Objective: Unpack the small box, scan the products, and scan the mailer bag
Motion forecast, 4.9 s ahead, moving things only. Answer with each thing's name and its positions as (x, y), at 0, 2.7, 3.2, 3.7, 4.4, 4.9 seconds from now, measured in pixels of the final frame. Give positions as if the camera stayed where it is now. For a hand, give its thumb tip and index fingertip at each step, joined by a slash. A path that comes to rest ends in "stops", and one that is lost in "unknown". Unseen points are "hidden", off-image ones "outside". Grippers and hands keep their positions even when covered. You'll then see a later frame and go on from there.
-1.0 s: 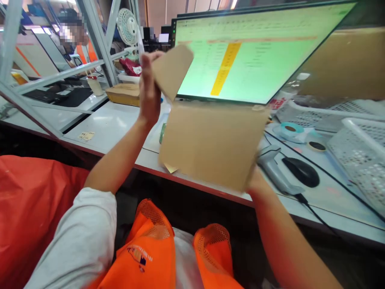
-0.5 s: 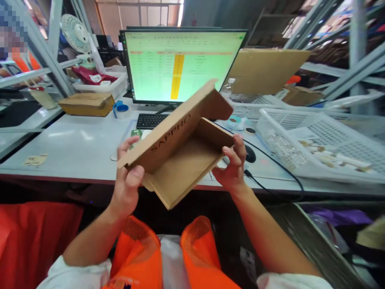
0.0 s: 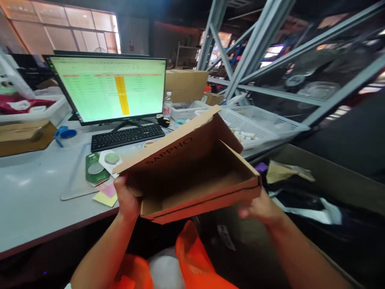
white product card with round tin: (111, 161) (111, 161) (111, 161) (111, 161) (120, 156) (119, 159)

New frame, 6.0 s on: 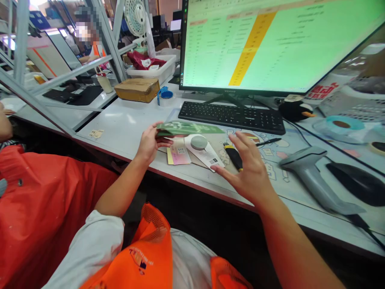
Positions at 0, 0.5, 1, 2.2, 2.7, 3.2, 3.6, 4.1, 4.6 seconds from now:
green product card with round tin: (188, 128) (200, 144) (205, 144) (184, 132) (178, 133) (180, 135) (192, 137) (193, 136) (172, 139)
gray barcode scanner: (314, 177) (314, 177) (314, 177) (304, 165) (263, 165) (256, 163) (249, 162) (245, 161) (293, 162)
left hand: (161, 127)/(163, 124) (188, 136)/(193, 133) (192, 128)/(196, 131) (184, 129)/(180, 128) (178, 131)/(173, 131) (181, 131)/(175, 132) (192, 134)/(186, 133) (194, 134)/(188, 134) (172, 137)/(168, 136)
right hand: (213, 164)/(227, 135) (215, 158)/(209, 143) (222, 151)/(222, 165) (294, 177)/(308, 176) (268, 179)/(268, 178) (260, 176)/(263, 176) (253, 177)/(246, 174) (254, 175)/(251, 174) (297, 173)/(307, 163)

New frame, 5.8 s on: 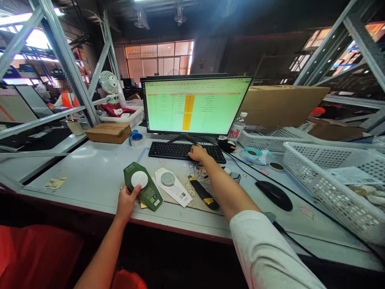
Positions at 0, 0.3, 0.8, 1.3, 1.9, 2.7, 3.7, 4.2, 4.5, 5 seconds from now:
green product card with round tin: (143, 185) (141, 186) (142, 183) (142, 183) (141, 180) (143, 182) (127, 181) (128, 180) (129, 178) (136, 177)
white product card with round tin: (173, 185) (173, 185) (173, 185) (173, 185) (173, 185) (173, 185) (173, 185) (173, 185) (173, 185) (165, 184)
gray barcode scanner: (270, 218) (253, 202) (233, 184) (233, 180) (168, 186) (230, 183) (238, 193) stops
black computer mouse: (275, 195) (275, 195) (275, 195) (275, 195) (275, 195) (275, 195) (271, 192) (271, 191) (269, 189) (275, 196)
left hand: (140, 183)/(138, 180) (139, 182)/(137, 180) (141, 183)/(136, 178) (151, 191)/(132, 174) (149, 192)/(133, 175) (147, 190)/(135, 176) (132, 191)/(118, 186) (130, 192)/(121, 188) (132, 191)/(126, 187) (134, 192)/(131, 183)
right hand: (187, 154)/(192, 152) (195, 153)/(197, 153) (228, 191)/(241, 179) (229, 190)/(237, 192) (169, 197)/(179, 198) (231, 190)/(237, 180) (267, 191)/(268, 181) (265, 190)/(267, 183) (262, 183)/(262, 175) (171, 190)/(176, 174)

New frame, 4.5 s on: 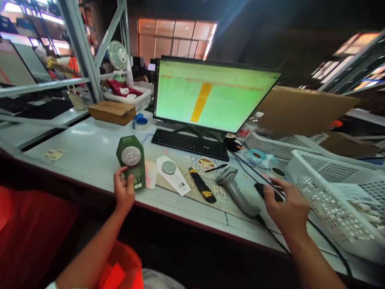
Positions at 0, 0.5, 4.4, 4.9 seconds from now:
green product card with round tin: (132, 161) (138, 162) outside outside
white product card with round tin: (173, 174) (170, 171) outside outside
pink and yellow paper cards: (150, 175) (150, 175) outside outside
left hand: (133, 175)/(127, 169) (134, 176)/(132, 167) outside/(384, 154) outside/(384, 160)
right hand: (267, 185)/(268, 178) (171, 179)/(178, 165) outside outside

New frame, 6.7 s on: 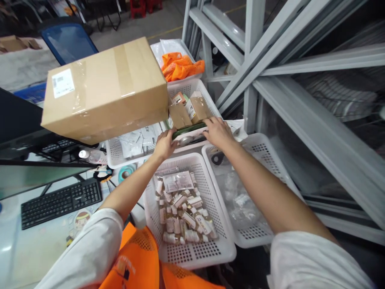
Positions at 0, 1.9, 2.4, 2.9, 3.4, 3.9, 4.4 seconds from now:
left hand: (176, 142)/(177, 131) (31, 254)/(29, 245) (27, 256)/(29, 247) stops

